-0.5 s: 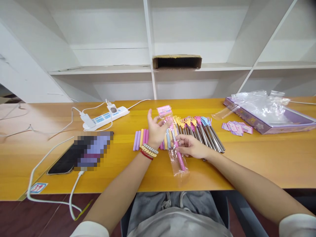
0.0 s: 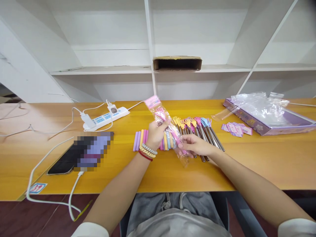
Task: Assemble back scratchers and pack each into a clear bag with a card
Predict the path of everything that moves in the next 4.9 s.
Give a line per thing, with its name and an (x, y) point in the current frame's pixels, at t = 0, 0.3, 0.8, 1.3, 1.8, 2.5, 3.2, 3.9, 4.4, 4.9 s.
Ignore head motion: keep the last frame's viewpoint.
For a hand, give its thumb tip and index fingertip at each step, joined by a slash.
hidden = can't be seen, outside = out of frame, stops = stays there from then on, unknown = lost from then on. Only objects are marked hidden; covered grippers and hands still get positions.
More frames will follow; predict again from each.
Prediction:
pink back scratcher in clear bag with card: (168, 130) (168, 129) (164, 126) (165, 117) (163, 117) (171, 119) (180, 120) (188, 120) (209, 106) (208, 110)
left hand: (170, 121)/(169, 124) (162, 117)/(160, 118) (163, 117)/(158, 117) (176, 123)/(170, 119) (171, 120)/(167, 121) (180, 126)/(178, 123) (186, 139)/(185, 126) (187, 136)/(187, 127) (174, 125)/(174, 124) (174, 127)/(174, 125)
right hand: (179, 147)/(180, 148) (182, 149)/(182, 150) (180, 145)/(184, 150) (180, 141)/(184, 145) (185, 137)/(183, 136) (182, 141)/(184, 125) (183, 139)/(185, 136) (186, 138)/(182, 122) (196, 108)/(198, 105) (196, 111)/(200, 109)

